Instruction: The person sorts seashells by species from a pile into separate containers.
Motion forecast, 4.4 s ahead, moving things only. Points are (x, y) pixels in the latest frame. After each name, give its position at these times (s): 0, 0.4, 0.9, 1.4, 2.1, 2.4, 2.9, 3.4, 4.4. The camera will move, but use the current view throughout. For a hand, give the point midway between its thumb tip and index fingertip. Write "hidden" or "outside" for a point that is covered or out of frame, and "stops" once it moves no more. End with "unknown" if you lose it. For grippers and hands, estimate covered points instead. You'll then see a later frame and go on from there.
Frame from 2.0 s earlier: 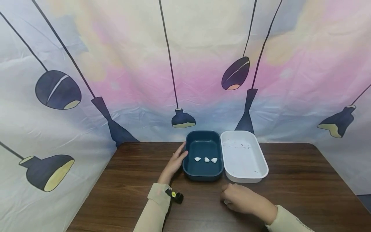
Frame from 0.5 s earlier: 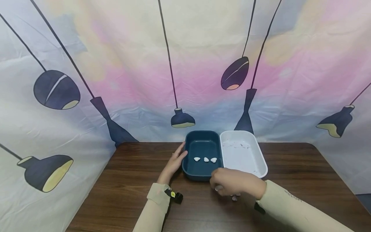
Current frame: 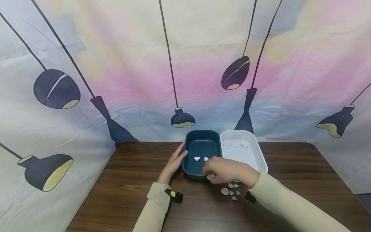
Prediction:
small white seashell: (211, 177) (206, 169) (198, 167) stops
right hand: (203, 180) (198, 170) (190, 169) (191, 169) (193, 168) (198, 165) (203, 174) (210, 182) (219, 197)

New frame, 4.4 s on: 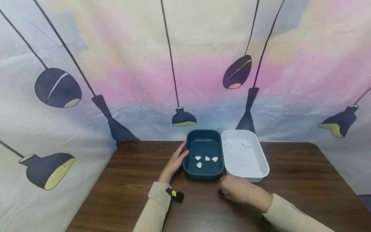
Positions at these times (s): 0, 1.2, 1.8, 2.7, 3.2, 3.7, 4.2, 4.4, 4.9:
larger white seashell: (225, 191) (223, 190) (220, 176) (212, 164) (209, 164) (207, 166) stops
right hand: (220, 197) (215, 194) (213, 180) (203, 167) (201, 168) (200, 169) (204, 162) (207, 162) (214, 168)

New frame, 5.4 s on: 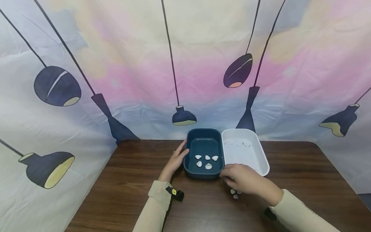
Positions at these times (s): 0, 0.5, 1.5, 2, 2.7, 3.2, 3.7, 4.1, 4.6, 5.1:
small grayish seashell: (231, 184) (231, 184) hidden hidden hidden (234, 180) (236, 169) (237, 161) (236, 155) (234, 154)
right hand: (219, 179) (222, 187) (229, 193) (227, 193) (225, 190) (226, 186) (227, 174) (227, 167) (228, 161) unknown

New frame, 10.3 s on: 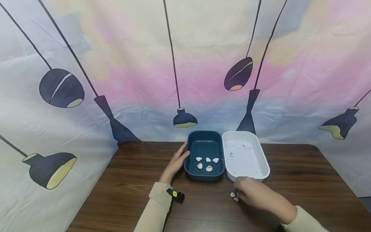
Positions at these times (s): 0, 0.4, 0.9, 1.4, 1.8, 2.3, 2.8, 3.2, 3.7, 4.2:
small gray patterned seashell: hidden hidden (243, 182) (244, 170) (243, 165) (242, 161) (240, 156) stops
right hand: (233, 195) (233, 192) (235, 184) (236, 173) (236, 169) (237, 164) (235, 160) (234, 158) (235, 161) (237, 166)

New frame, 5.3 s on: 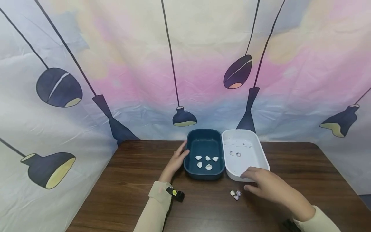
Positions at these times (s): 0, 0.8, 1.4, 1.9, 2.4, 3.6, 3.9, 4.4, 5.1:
small purplish seashell: (238, 193) (238, 193) (239, 193) (239, 193) hidden (245, 181) (247, 177) (250, 171) (248, 160)
right hand: (239, 184) (234, 196) (234, 196) (236, 197) (236, 197) (237, 183) (239, 179) (241, 173) (240, 164)

